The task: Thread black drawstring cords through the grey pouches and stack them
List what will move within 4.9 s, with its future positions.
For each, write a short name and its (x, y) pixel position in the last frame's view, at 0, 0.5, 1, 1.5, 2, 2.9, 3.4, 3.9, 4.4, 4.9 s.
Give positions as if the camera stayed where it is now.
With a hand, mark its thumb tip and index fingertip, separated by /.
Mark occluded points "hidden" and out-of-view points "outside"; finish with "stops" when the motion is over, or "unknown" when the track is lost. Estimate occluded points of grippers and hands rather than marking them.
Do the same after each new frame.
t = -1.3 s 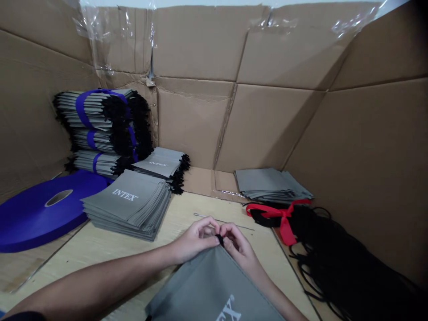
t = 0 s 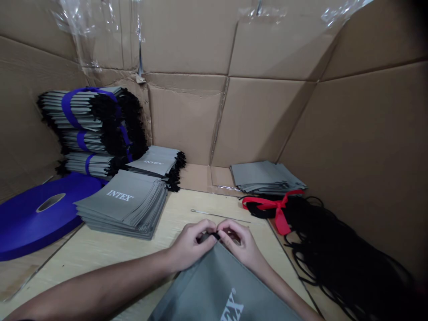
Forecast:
grey INTEX pouch with black drawstrings: (217, 287) (220, 289) (214, 292) (222, 292) (221, 289) (215, 285) (206, 290) (189, 289) (186, 287) (174, 292)
left hand: (215, 236)/(216, 236) (215, 237)/(217, 236) (214, 243)/(218, 239) (222, 235)/(215, 234) (221, 236)/(216, 235) (214, 231)/(221, 231) (218, 237)/(220, 240) (219, 239)/(217, 249) (218, 241)/(207, 247) (216, 249)/(207, 255)
right hand: (218, 230)/(217, 234) (219, 228)/(219, 235) (219, 238)/(219, 241) (225, 228)/(224, 231) (220, 231)/(221, 239) (222, 218)/(228, 231) (223, 218)/(228, 231) (214, 234)/(221, 248) (218, 225)/(232, 244) (206, 241)/(214, 253)

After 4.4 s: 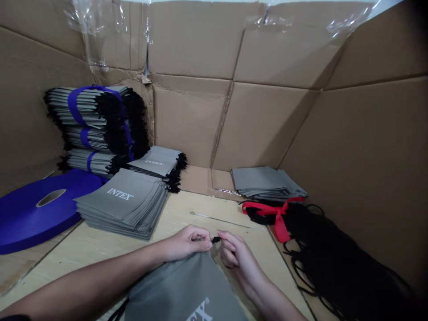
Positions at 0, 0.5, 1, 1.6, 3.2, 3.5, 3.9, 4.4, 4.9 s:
grey INTEX pouch with black drawstrings: (184, 292) (172, 296) (174, 283) (181, 294) (270, 276) (226, 239) (177, 283) (197, 280) (213, 284)
left hand: (218, 246)/(206, 251) (215, 253)/(206, 260) (215, 255)/(202, 257) (220, 248)/(216, 262) (222, 282)/(235, 276) (208, 218)/(208, 211) (205, 227)/(199, 230) (204, 238)/(197, 239) (200, 243)/(193, 246)
right hand: (218, 230)/(231, 250) (206, 245)/(213, 258) (213, 245)/(222, 254) (214, 229)/(216, 252) unknown

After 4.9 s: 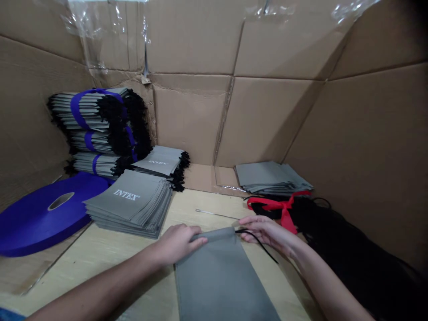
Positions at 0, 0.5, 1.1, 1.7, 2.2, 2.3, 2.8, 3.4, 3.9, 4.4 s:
grey INTEX pouch with black drawstrings: (221, 279) (221, 287) (222, 291) (221, 283) (211, 277) (211, 275) (217, 271) (209, 266) (204, 248) (209, 244)
left hand: (206, 240)/(199, 243) (206, 244)/(195, 248) (205, 251)/(194, 253) (199, 242)/(191, 243) (195, 238)/(190, 239) (195, 237)/(189, 240) (196, 233)/(189, 241) (241, 227)/(246, 233) (235, 219)/(234, 228) (231, 205)/(233, 207)
right hand: (244, 227)/(241, 223) (254, 231)/(252, 228) (258, 230)/(254, 227) (245, 237)/(245, 234) (246, 216)/(248, 219) (247, 215)/(249, 218) (259, 209)/(258, 211) (252, 217)/(245, 216) (252, 210)/(248, 209) (226, 222)/(224, 223)

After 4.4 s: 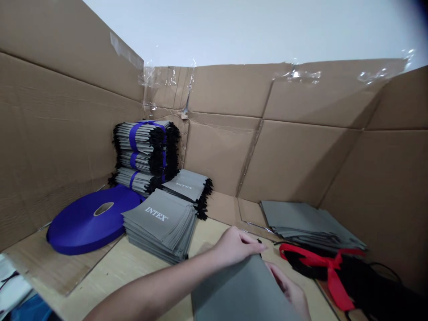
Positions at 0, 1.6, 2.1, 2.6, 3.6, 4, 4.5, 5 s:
grey INTEX pouch with black drawstrings: (241, 292) (252, 304) (234, 309) (222, 312) (219, 317) outside (248, 319) (245, 320)
left hand: (267, 249)/(267, 251) (260, 258)/(260, 264) (262, 278)/(259, 273) (258, 288)/(250, 275) (257, 295)/(254, 284) (271, 281)/(260, 271) (265, 273)/(260, 267) (265, 278)/(261, 270)
right hand: (260, 269)/(256, 270) (259, 273)/(263, 270) (271, 281)/(257, 275) (269, 291)/(256, 287) (266, 296)/(252, 293) (265, 267)/(261, 267) (267, 268)/(265, 273) (264, 274)/(262, 276)

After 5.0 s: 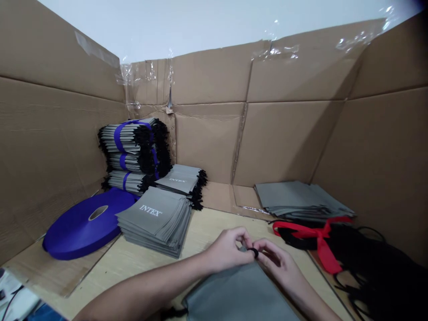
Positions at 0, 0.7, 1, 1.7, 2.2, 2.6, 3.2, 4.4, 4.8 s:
grey INTEX pouch with black drawstrings: (237, 295) (243, 299) (239, 297) (233, 296) (229, 292) (232, 306) (235, 310) (236, 309) (242, 315)
left hand: (254, 255)/(251, 249) (255, 255)/(262, 256) (252, 250)/(252, 245) (249, 252)/(259, 248) (254, 251)/(252, 254) (259, 256)/(265, 258) (252, 250)/(263, 245) (260, 256)/(266, 260) (261, 249)/(259, 255)
right hand: (254, 252)/(253, 254) (255, 246)/(255, 249) (256, 244)/(256, 251) (259, 241)/(263, 246) (258, 242)/(258, 256) (264, 242)/(268, 260) (268, 234)/(277, 255) (269, 245)/(281, 260) (267, 236)/(265, 252)

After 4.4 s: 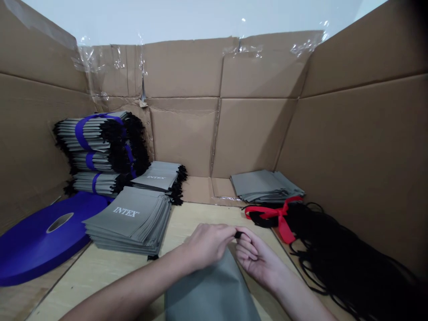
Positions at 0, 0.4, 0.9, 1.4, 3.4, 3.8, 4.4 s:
grey INTEX pouch with black drawstrings: (211, 291) (216, 295) (212, 297) (222, 281) (245, 268) (225, 281) (199, 297)
left hand: (231, 239)/(237, 241) (233, 233)/(231, 238) (232, 239)/(225, 240) (250, 249)/(238, 251) (206, 196)/(207, 191) unknown
right hand: (239, 227)/(249, 239) (238, 220)/(236, 234) (228, 233)/(229, 243) (246, 247)/(249, 253) unknown

